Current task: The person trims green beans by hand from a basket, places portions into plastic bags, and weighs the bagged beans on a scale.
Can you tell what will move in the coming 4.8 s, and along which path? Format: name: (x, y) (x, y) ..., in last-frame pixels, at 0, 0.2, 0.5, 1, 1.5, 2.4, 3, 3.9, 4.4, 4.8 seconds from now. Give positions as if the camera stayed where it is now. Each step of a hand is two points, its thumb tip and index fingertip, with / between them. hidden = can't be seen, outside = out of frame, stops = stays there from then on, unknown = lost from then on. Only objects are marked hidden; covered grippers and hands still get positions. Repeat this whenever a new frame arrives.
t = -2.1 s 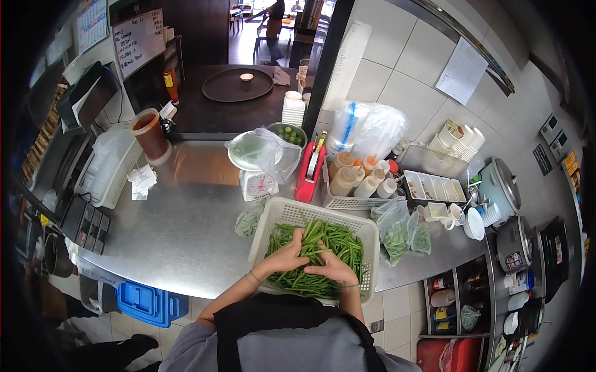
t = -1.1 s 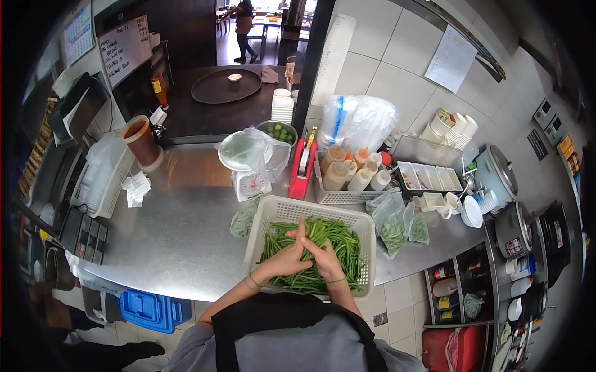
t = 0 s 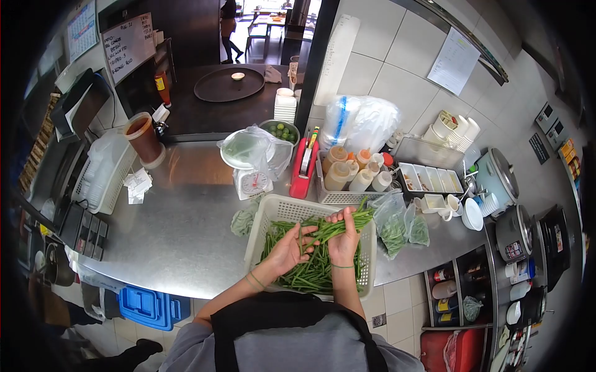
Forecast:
clear plastic bag of green beans: (251, 151) (251, 151) (251, 151) (251, 151) (251, 151) (284, 129) (308, 223) (273, 129) (248, 153) (248, 153)
bunch of green beans: (343, 224) (352, 226) (329, 228) (314, 238) (329, 230) (352, 239) (328, 225) hidden hidden hidden
left hand: (297, 223)/(316, 229) (296, 229)/(306, 229) (300, 224)/(306, 218) (316, 223)/(313, 217) (280, 218)/(296, 217) (267, 138)/(267, 111) (309, 235)/(322, 203) (261, 121)/(269, 86) (277, 211)/(280, 191) (287, 269)/(287, 246)
right hand: (348, 209)/(349, 212) (357, 212)/(357, 215) (326, 222)/(322, 219) (323, 220)/(315, 219) (332, 218)/(333, 217) (360, 226)/(359, 227) (312, 226)/(315, 220) (326, 246)/(325, 239) (298, 284)/(289, 247) (289, 265)/(292, 247)

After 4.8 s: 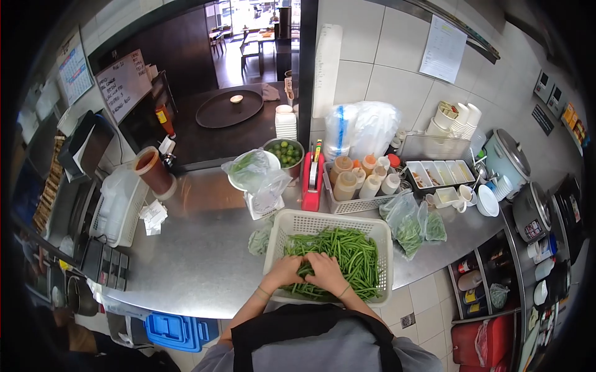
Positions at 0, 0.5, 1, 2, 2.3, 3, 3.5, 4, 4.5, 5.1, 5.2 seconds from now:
bunch of green beans: hidden hidden (322, 245) (340, 250) (351, 249) (317, 262) (318, 257) (328, 243) (333, 243) (328, 242) (327, 243)
left hand: (306, 282)/(304, 260) (301, 254)/(296, 246) (315, 259)/(315, 242) (309, 285)/(308, 260) (307, 273)/(306, 261) (327, 235)/(326, 233) (309, 227)/(322, 222) (299, 233)/(319, 232) (296, 235)/(315, 232) (306, 239)/(319, 233) (302, 238)/(315, 232)
right hand: (307, 278)/(308, 261) (348, 254)/(350, 243) (323, 252)/(327, 234) (347, 230)/(344, 229) (359, 230)/(357, 229) (333, 238)/(320, 232) (329, 237)/(323, 238) (339, 221)/(333, 221) (334, 228)/(340, 223) (316, 239)/(327, 222) (317, 240)/(325, 221)

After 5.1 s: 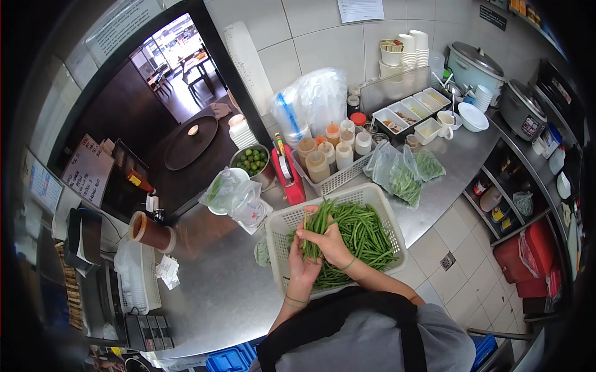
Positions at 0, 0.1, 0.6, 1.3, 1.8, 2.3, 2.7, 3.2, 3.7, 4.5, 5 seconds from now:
clear plastic bag of green beans: (230, 193) (230, 193) (230, 193) (230, 193) (255, 193) (312, 250) (323, 256) (293, 231) (234, 177) (235, 189) (235, 189)
bunch of green beans: (316, 230) (316, 231) (318, 231) (332, 226) (339, 228) (331, 258) hidden hidden hidden hidden hidden
left hand: (296, 235)/(306, 224) (293, 236)/(303, 224) (291, 238)/(302, 230) (250, 215)/(239, 204) (239, 209)/(217, 182) (313, 271)/(307, 229) (319, 289)/(326, 247) (270, 253)/(270, 206) (223, 190)/(223, 160) (316, 247)/(303, 229) (319, 254)/(309, 234)
right hand: (300, 234)/(304, 212) (300, 234)/(302, 211) (301, 232)/(302, 221) (323, 214)/(322, 211) (330, 216)/(328, 213) (304, 265)/(306, 257) (320, 264)/(318, 258) (312, 254)/(303, 245) (333, 243)/(330, 236) (336, 232)/(335, 230) (334, 236)/(336, 233)

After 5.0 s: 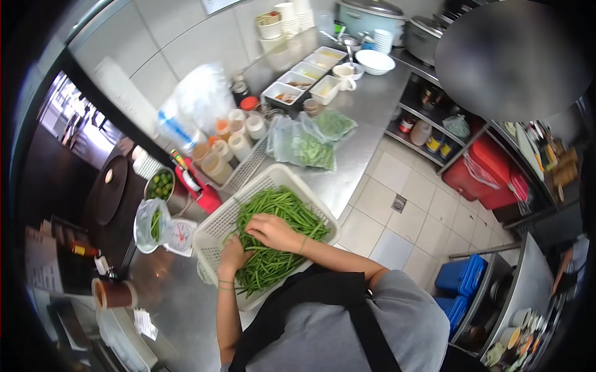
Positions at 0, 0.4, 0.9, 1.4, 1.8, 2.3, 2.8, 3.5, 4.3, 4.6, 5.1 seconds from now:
bunch of green beans: hidden hidden (219, 247) (232, 239) (241, 237) (235, 230) (244, 229) (245, 232) (271, 197) stops
left hand: (254, 252)/(236, 236) (252, 256)/(243, 246) (223, 258)/(215, 253) (240, 247)/(232, 238) (255, 255)/(243, 244) (223, 234)/(217, 223) (229, 231)/(226, 221) (229, 241)/(238, 231) (255, 221)/(242, 205) (274, 227)/(257, 215) (268, 224)/(258, 215)
right hand: (251, 233)/(252, 229) (253, 229)/(254, 226) (248, 221)/(252, 229) (229, 238)/(225, 238) (234, 233)/(233, 236) (225, 228)/(227, 236) (231, 220)/(233, 227) (232, 222)/(232, 220) (260, 189)/(253, 180) (257, 192)/(252, 183) (263, 185)/(256, 177)

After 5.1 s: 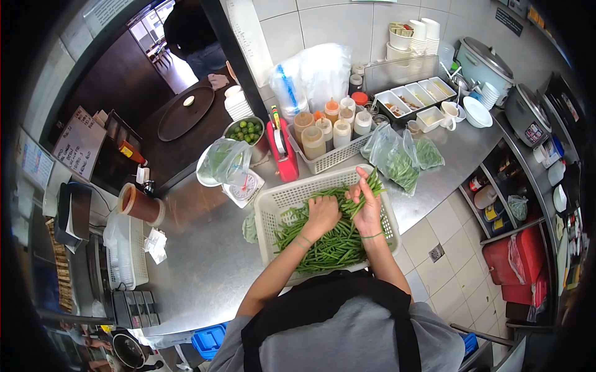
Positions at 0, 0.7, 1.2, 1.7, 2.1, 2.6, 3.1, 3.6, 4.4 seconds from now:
clear plastic bag of green beans: (225, 162) (225, 162) (225, 162) (225, 162) (225, 162) (224, 159) (244, 173) (289, 225) (286, 209)
bunch of green beans: (363, 193) (319, 207) (325, 212) (328, 211) (325, 212) (348, 203) (344, 208) (303, 219) hidden
left hand: (338, 215)/(333, 203) (317, 210)/(316, 208) (330, 229)/(323, 204) (280, 201)/(301, 195) (294, 207)/(312, 198) (235, 173)/(225, 157) (229, 189)/(211, 143) (292, 243)/(293, 192) (263, 229)/(271, 178)
right hand: (362, 179)/(357, 169) (325, 199)/(315, 204) (326, 201)/(322, 200) (335, 188)/(331, 192) (325, 196)/(323, 195) (352, 185)/(351, 187) (346, 190)/(341, 183) (291, 229)/(292, 212) (301, 227)/(293, 210)

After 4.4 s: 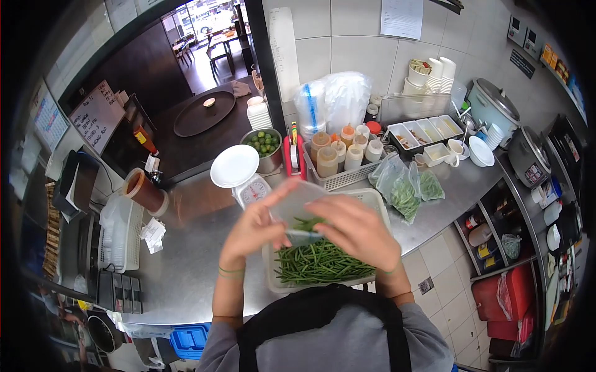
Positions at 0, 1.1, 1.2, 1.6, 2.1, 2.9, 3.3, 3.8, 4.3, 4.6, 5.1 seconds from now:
clear plastic bag of green beans: (303, 214) (247, 167) stops
small bunch of green beans: hidden hidden hidden hidden hidden (315, 216) (327, 237) (320, 230) (319, 237) (317, 243) (326, 236)
left hand: (281, 229)/(295, 183) (247, 192)/(257, 174) (245, 197)/(251, 178) (243, 194)/(230, 182) (247, 199)/(240, 196) (309, 228)/(305, 226) (317, 249)/(319, 253) (313, 238)/(313, 232) (315, 225)/(316, 214) (254, 198)/(251, 183) (227, 157)/(220, 134)
right hand: (320, 228)/(316, 212) (364, 221)/(369, 209) (379, 221)/(388, 213) (384, 230)/(391, 227) (381, 240)/(389, 239) (331, 231)/(333, 218) (344, 207)/(332, 205) (335, 218)/(326, 219) (332, 218)/(316, 220) (322, 229)/(319, 222) (332, 232)/(333, 221)

